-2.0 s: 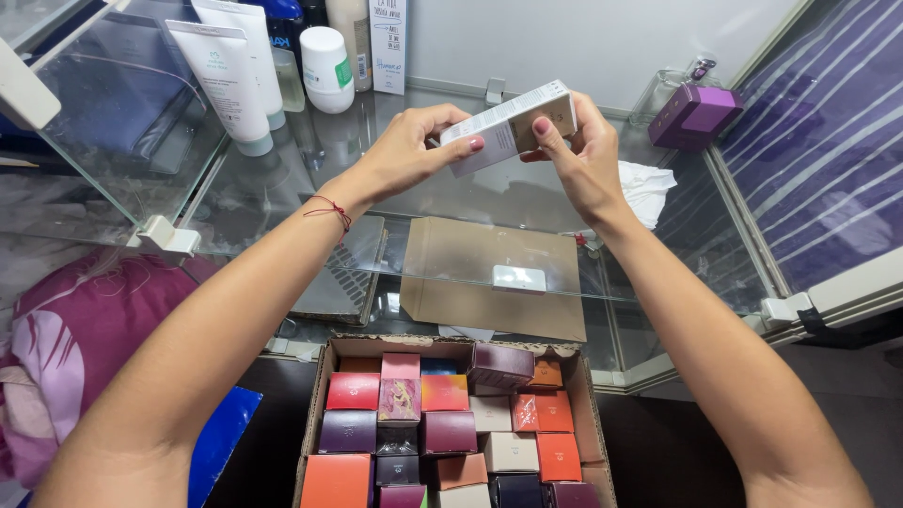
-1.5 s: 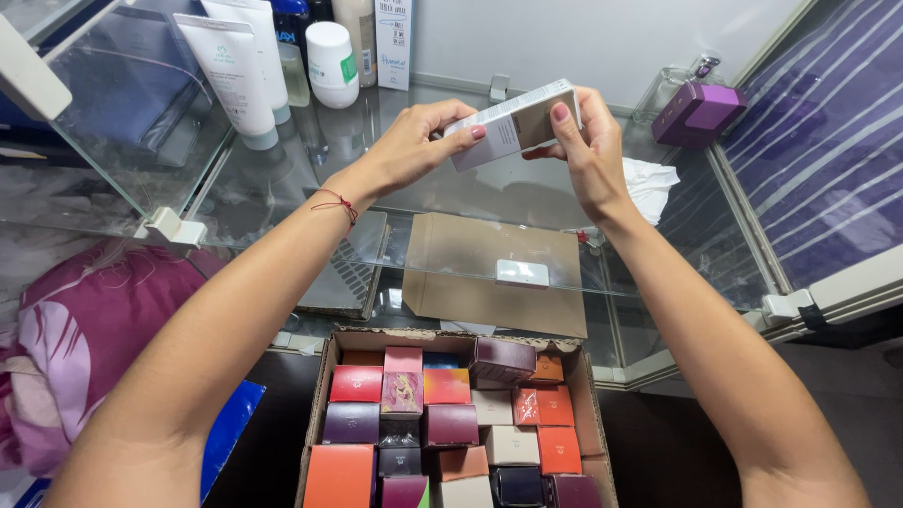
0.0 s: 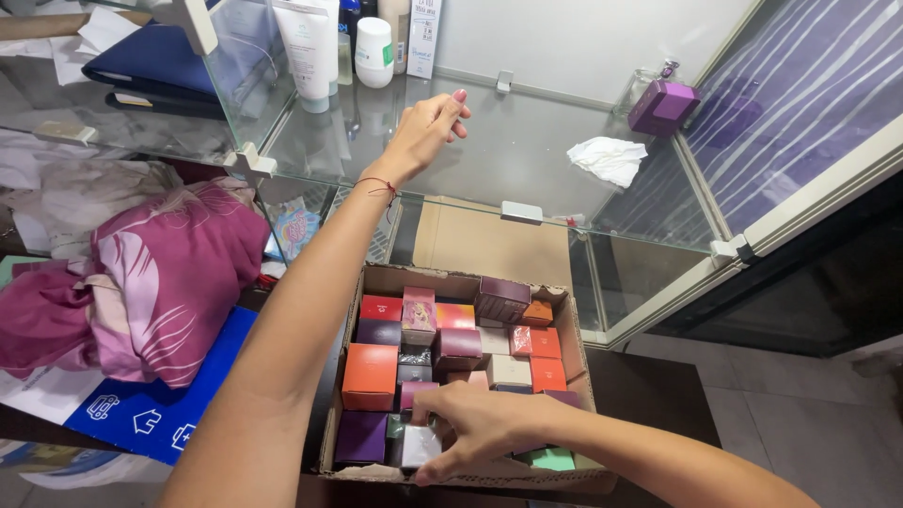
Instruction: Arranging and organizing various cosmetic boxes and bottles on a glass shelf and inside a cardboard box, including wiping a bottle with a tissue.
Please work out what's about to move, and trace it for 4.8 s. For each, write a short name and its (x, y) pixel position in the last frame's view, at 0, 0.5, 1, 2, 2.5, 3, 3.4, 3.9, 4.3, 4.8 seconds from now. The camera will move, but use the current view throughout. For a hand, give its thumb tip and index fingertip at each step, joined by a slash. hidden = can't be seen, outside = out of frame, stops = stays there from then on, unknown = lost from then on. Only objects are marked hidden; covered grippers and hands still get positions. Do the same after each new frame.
white and gold cosmetic box: (420, 447) (402, 455) stops
blue and white cosmetic box: (422, 37) (422, 37) (422, 37) (458, 25) (477, 18) (540, 74) (521, 87) (523, 78) (505, 82) (509, 91)
left hand: (462, 92)/(469, 124) (460, 91)/(467, 123) (452, 114)/(452, 112) (432, 31)/(432, 5) (440, 41)/outside (508, 89)/(535, 53) (484, 136)/(490, 87) (494, 115)/(497, 75) (464, 63)/(470, 91) (490, 88)/(478, 104)
right hand: (421, 482)/(425, 431) (406, 472)/(407, 448) (443, 267)/(445, 274) (504, 120)/(514, 130) (516, 104)/(520, 103) (530, 83)/(544, 60) (554, 71)/(555, 55) (552, 70)/(565, 40) (528, 84)/(552, 40) (540, 75)/(545, 57)

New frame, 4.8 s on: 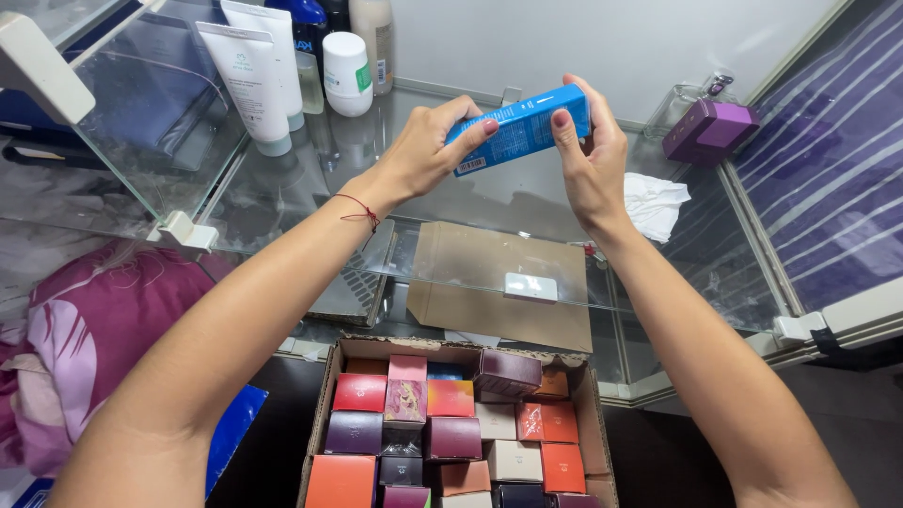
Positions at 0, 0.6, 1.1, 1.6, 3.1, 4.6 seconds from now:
blue and white cosmetic box: (518, 130) (525, 141) (542, 389) outside outside hidden
beige bottle with black cap: (374, 40) (374, 40) (374, 40) (374, 40) (374, 40) (488, 56)
left hand: (493, 125)/(479, 139) (495, 134)/(487, 142) (415, 114)/(453, 128) (434, 117)/(453, 154) (436, 118)/(436, 146) (450, 51)/(484, 34)
right hand: (559, 111)/(565, 80) (564, 119)/(571, 87) (586, 368)/(609, 291) outside outside (537, 108)/(554, 85)

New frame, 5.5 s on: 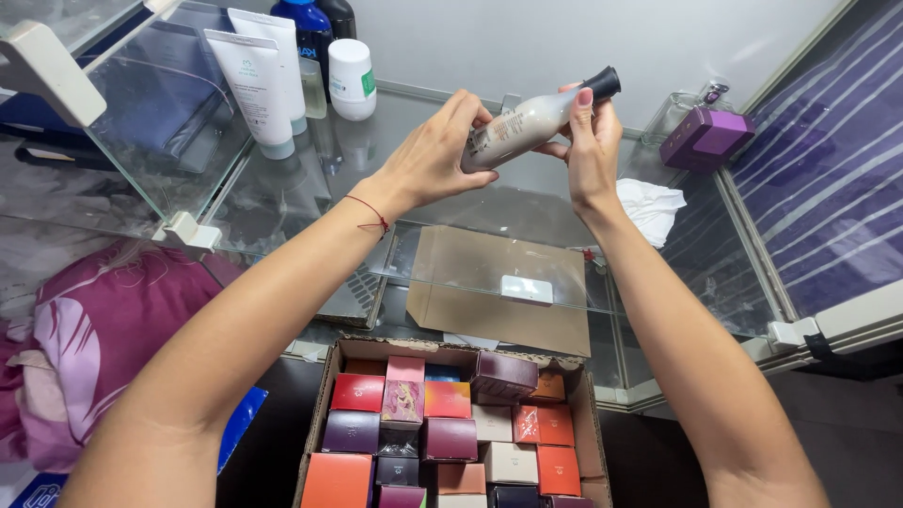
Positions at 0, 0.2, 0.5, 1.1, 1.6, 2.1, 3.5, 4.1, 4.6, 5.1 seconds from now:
beige bottle with black cap: (529, 124) (529, 124) (524, 119) (528, 124) (530, 122) (525, 127) (486, 413) (524, 448) stops
white roll-on deodorant with green label: (351, 79) (351, 79) (351, 79) (351, 79) (351, 79) (351, 79) (351, 79) (348, 70) (351, 69) (440, 100)
left hand: (492, 180)/(481, 129) (492, 181)/(480, 133) (493, 159)/(501, 131) (498, 168)/(488, 142) (489, 146)/(498, 137) (497, 175)/(502, 142) (463, 117)/(470, 159) (402, 96)/(397, 75) (371, 97)/(361, 41) (452, 125)/(449, 80)
right hand: (585, 90)/(562, 93) (586, 91)/(561, 92) (588, 89)/(562, 74) (582, 87)/(571, 92) (589, 83)/(569, 69) (578, 85)/(562, 71) (468, 423)/(488, 401) (532, 276)/(533, 283) (525, 136)/(538, 153) (503, 143)/(508, 125)

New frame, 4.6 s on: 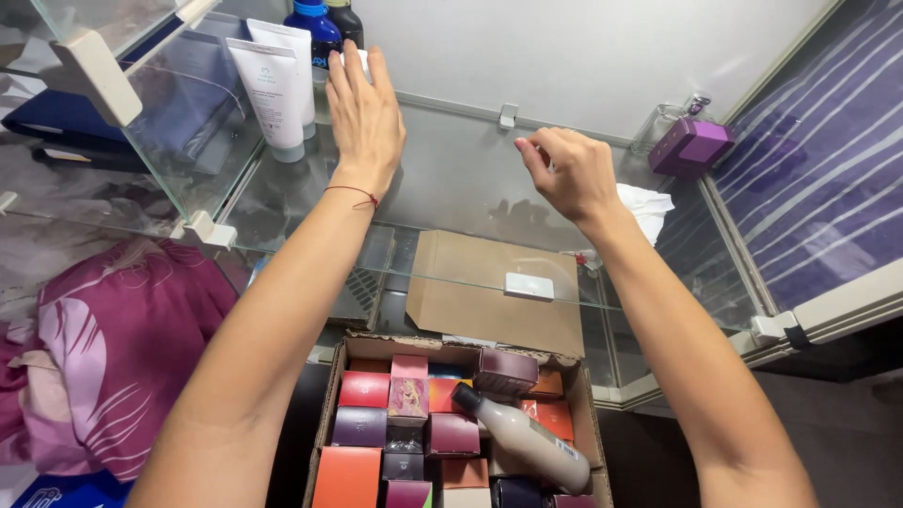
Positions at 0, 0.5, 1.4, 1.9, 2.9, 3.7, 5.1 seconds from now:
white roll-on deodorant with green label: (357, 78) (444, 107) (506, 141) (509, 141) (504, 140) (504, 143) (439, 396)
left hand: (376, 104)/(369, 51) (456, 132)/(454, 89) (503, 172)/(505, 110) (503, 176)/(497, 125) (506, 172)/(497, 120) (504, 187)/(495, 134) (483, 167)/(486, 141)
right hand: (524, 142)/(537, 158) (505, 148)/(509, 131) (533, 130)/(525, 108) (544, 125)/(530, 108) (521, 137)/(525, 106) (512, 149)/(516, 118) (431, 434)/(432, 359)

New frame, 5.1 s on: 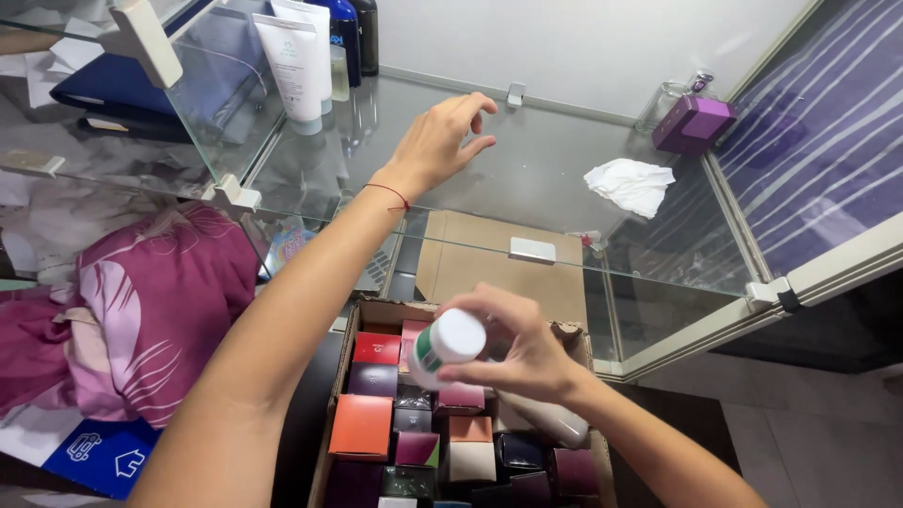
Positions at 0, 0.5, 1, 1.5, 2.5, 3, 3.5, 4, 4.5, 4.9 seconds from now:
white roll-on deodorant with green label: (446, 347) (419, 400) stops
white cream tube: (292, 73) (292, 73) (292, 73) (285, 51) (556, 113) (519, 120) (521, 116) (521, 101) stops
left hand: (489, 142)/(492, 116) (478, 134)/(480, 124) (393, 81)/(388, 19) (332, 74)/(294, 17) (533, 113)/(568, 81) (504, 158)/(511, 105) (502, 151)/(502, 111) (520, 109)/(524, 99) (523, 119)/(514, 120) (516, 98)/(516, 118)
right hand: (438, 378)/(440, 312) (415, 431)/(409, 381) (540, 165)/(544, 182) (527, 112)/(530, 139) (532, 119)/(541, 143) (553, 103)/(534, 106) (567, 96)/(549, 91) (564, 93)/(566, 70) (561, 93)/(558, 99) (570, 89)/(564, 104)

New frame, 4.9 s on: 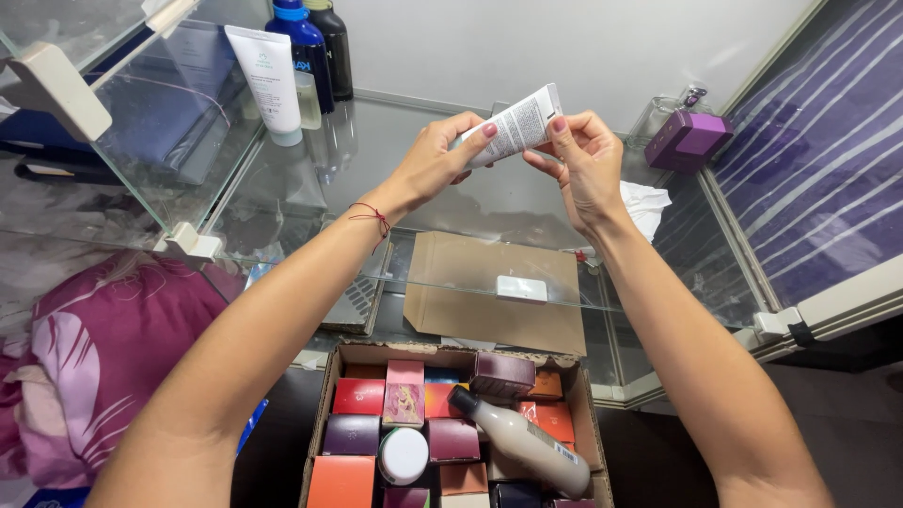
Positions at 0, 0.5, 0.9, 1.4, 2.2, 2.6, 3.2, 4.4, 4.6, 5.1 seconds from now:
white cream tube: (509, 128) (535, 390) outside outside hidden hidden hidden hidden hidden hidden
white cream tube: (267, 85) (267, 85) (267, 85) (267, 85) (267, 85) (263, 72) (346, 54) (509, 121) (508, 117) (502, 127)
left hand: (499, 125)/(501, 144) (444, 100)/(466, 159) (449, 103)/(461, 170) (452, 101)/(463, 170) (382, 82)/(353, 46) (320, 107)/(251, 57) (369, 90)/(326, 37) (481, 167)/(485, 121) (481, 160)/(482, 118) (473, 128)/(490, 115)
right hand: (557, 113)/(552, 127) (603, 360)/(604, 359) (513, 506)/(518, 505) outside (547, 456)/(531, 472) (506, 172)/(507, 182) (510, 149)/(506, 147) (561, 110)/(542, 129) (560, 108)/(540, 123) (540, 116)/(553, 85)

